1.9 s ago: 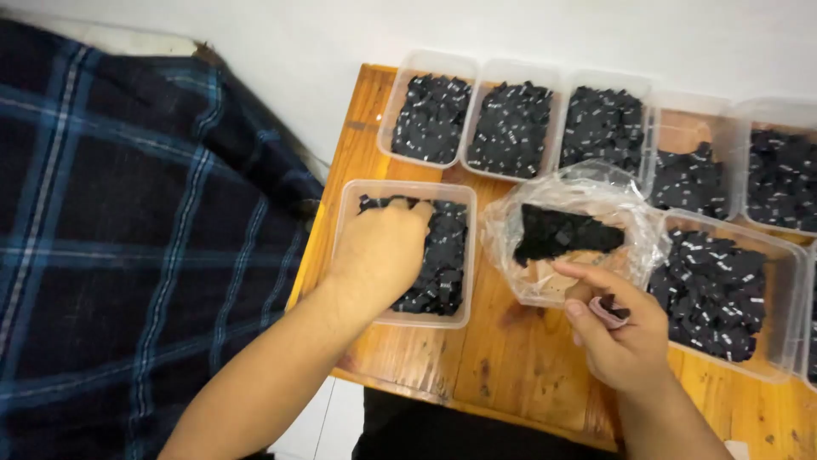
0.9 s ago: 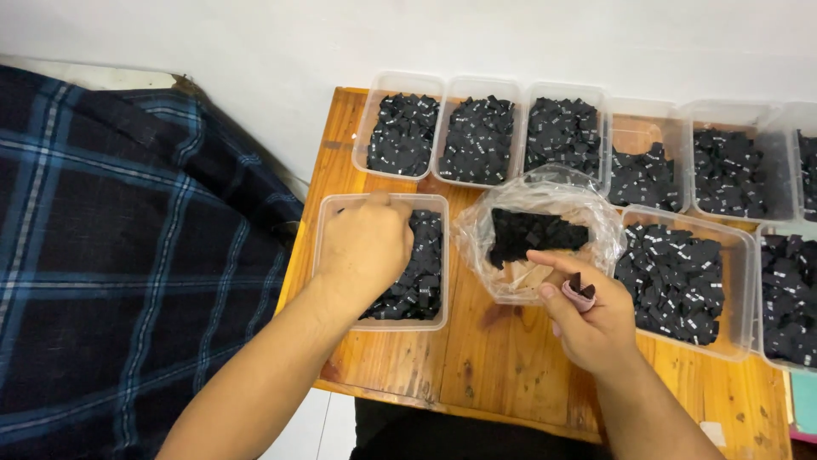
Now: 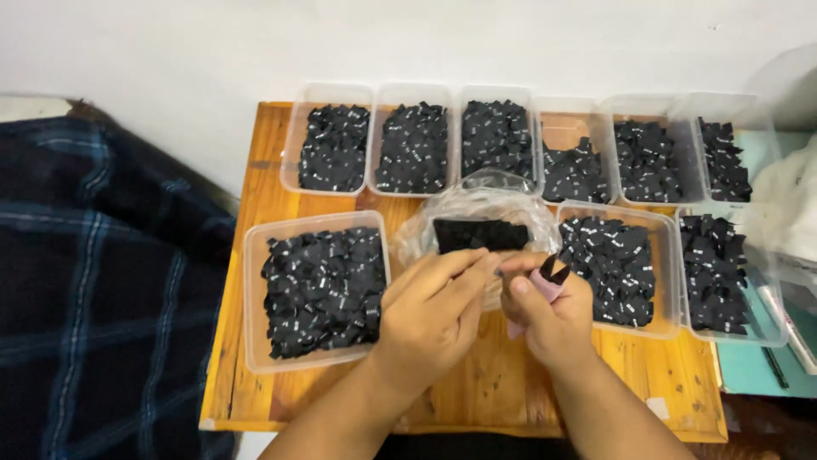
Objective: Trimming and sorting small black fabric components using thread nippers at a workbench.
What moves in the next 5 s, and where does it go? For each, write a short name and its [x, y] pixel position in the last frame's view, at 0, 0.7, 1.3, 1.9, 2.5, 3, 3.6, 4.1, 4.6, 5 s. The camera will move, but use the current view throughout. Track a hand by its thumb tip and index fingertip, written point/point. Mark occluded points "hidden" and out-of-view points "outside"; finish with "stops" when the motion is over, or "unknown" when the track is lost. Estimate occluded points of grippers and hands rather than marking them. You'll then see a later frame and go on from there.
pink-handled thread nippers: [541, 289] [529, 295] [536, 292] [537, 291] [493, 286] stops
small black fabric label: [497, 272] [485, 286] [487, 278] [487, 279] [455, 258] [456, 264] stops
left hand: [475, 272]/[494, 259] [481, 285]/[491, 267] [476, 277]/[487, 263] [483, 280]/[487, 270] [452, 263]/[459, 265] [451, 262]/[463, 267] stops
right hand: [520, 281]/[505, 271] [494, 290]/[489, 290] [500, 284]/[496, 278] [501, 283]/[498, 280] [495, 292]/[479, 288] [486, 289]/[474, 285] [485, 292]/[476, 288] [485, 291]/[479, 289] [484, 284]/[473, 290] [484, 282]/[473, 290]

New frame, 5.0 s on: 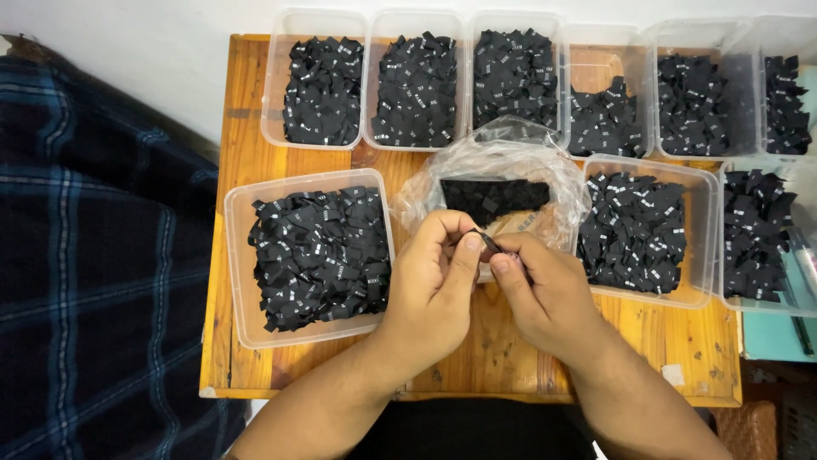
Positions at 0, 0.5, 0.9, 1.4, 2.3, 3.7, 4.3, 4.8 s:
pink-handled thread nippers: [508, 258] [504, 255] [503, 255] [505, 253] [560, 260] stops
small black fabric label: [476, 231] [476, 228] [475, 228] [477, 230] [507, 250] [512, 258] stops
left hand: [468, 234]/[480, 238] [468, 235]/[476, 241] [470, 232]/[478, 237] [475, 235]/[483, 234] [504, 254]/[510, 239] [512, 267]/[502, 228] [509, 254]/[518, 249] [511, 256]/[517, 244]
right hand: [500, 252]/[487, 260] [497, 244]/[481, 263] [497, 246]/[483, 268] [510, 244]/[491, 273] [525, 255]/[521, 239] [522, 259]/[523, 252] [533, 258]/[526, 249] [523, 258]/[524, 251]

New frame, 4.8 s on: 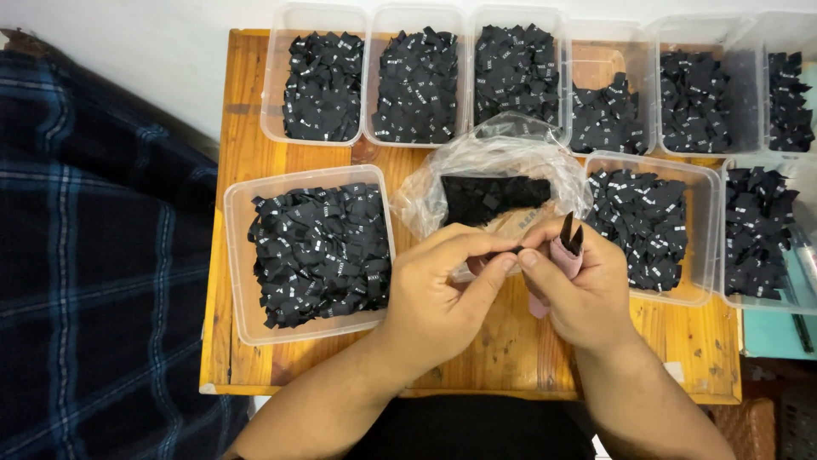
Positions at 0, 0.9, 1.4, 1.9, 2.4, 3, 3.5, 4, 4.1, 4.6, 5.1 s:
pink-handled thread nippers: [564, 259] [560, 260] [553, 254] [525, 254] [516, 268] [520, 271] [526, 273] stops
small black fabric label: [514, 249] [513, 252] [513, 256] [469, 229] [479, 241] [487, 245] stops
left hand: [511, 253]/[518, 241] [506, 257]/[512, 250] [506, 259]/[510, 257] [464, 234]/[473, 240] [474, 242]/[485, 255] [481, 248]/[490, 257] [483, 252]/[488, 263] [481, 246]/[490, 255] stops
right hand: [524, 255]/[524, 248] [524, 253]/[523, 260] [526, 252]/[524, 266] [527, 256]/[488, 243] [505, 275]/[492, 259] [508, 278]/[498, 262] [510, 274]/[500, 264] [504, 264]/[495, 259] stops

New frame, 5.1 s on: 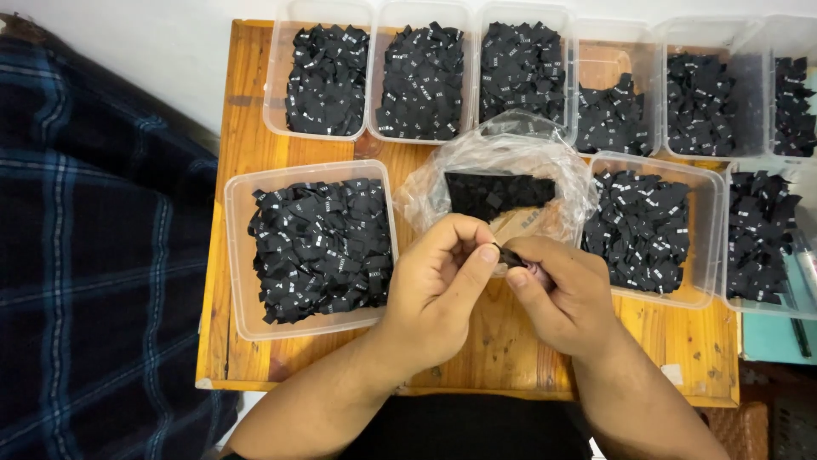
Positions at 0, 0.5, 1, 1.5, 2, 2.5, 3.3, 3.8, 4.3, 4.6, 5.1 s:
small black fabric label: [494, 245] [494, 244] [491, 241] [497, 248] [497, 245] [474, 237] [491, 244] stops
left hand: [491, 244]/[500, 251] [487, 243]/[498, 250] [484, 240]/[490, 247] [491, 247]/[495, 253] [490, 245]/[497, 249] [461, 235]/[479, 240] [482, 244]/[494, 248] [489, 246]/[498, 250] stops

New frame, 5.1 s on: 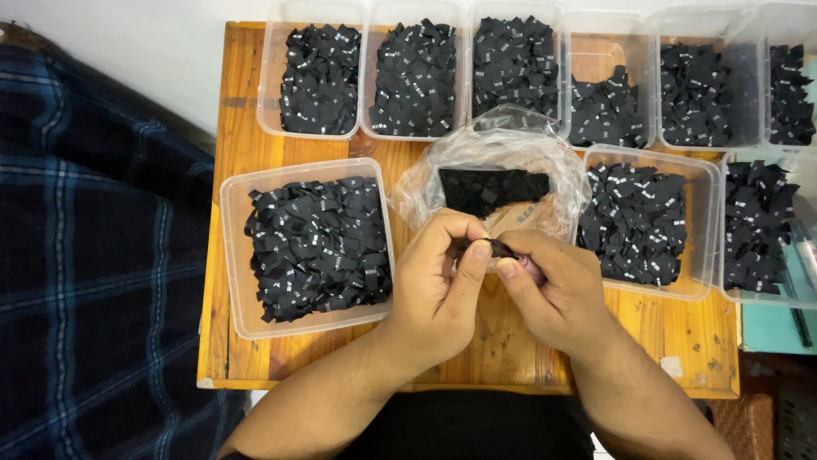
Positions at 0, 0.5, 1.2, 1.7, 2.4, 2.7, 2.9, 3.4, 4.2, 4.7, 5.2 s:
left hand: [480, 236]/[488, 243] [479, 239]/[488, 246] [475, 238]/[487, 245] [480, 240]/[489, 247] [481, 240]/[490, 247] [481, 238]/[490, 246] [486, 239]/[492, 246] [487, 241]/[493, 247] [488, 244]/[495, 256] [488, 247]/[492, 258] [493, 250]/[496, 258]

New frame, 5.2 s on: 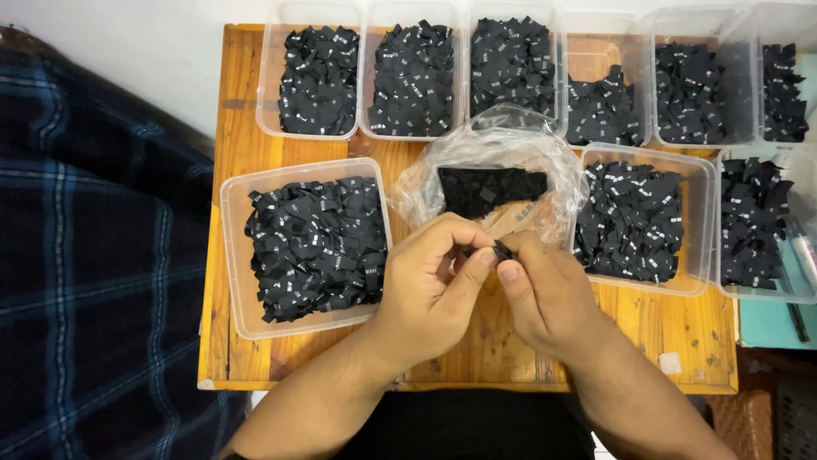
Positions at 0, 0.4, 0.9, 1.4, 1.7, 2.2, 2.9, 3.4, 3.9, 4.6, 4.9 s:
pink-handled thread nippers: [509, 258] [509, 258] [506, 253] [502, 249] [497, 245] [511, 241] [550, 247] [554, 249] [554, 251] [549, 245] [551, 245]
small black fabric label: [493, 248] [492, 250] [489, 246] [488, 240] [484, 235] [489, 233] [484, 227] [493, 239] stops
left hand: [491, 246]/[494, 254] [490, 245]/[492, 257] [489, 243]/[491, 254] [483, 240]/[486, 250] [479, 237]/[484, 245] [483, 231]/[487, 232] [461, 248]/[487, 222] [488, 248]/[498, 226] stops
right hand: [509, 260]/[491, 263] [511, 262]/[494, 267] [507, 258]/[493, 264] [499, 251]/[489, 263] [501, 246]/[494, 270] [525, 231]/[500, 263] [508, 240]/[507, 224] [515, 243]/[516, 232] [521, 243]/[514, 243] [523, 241]/[511, 241] [517, 238]/[514, 250]

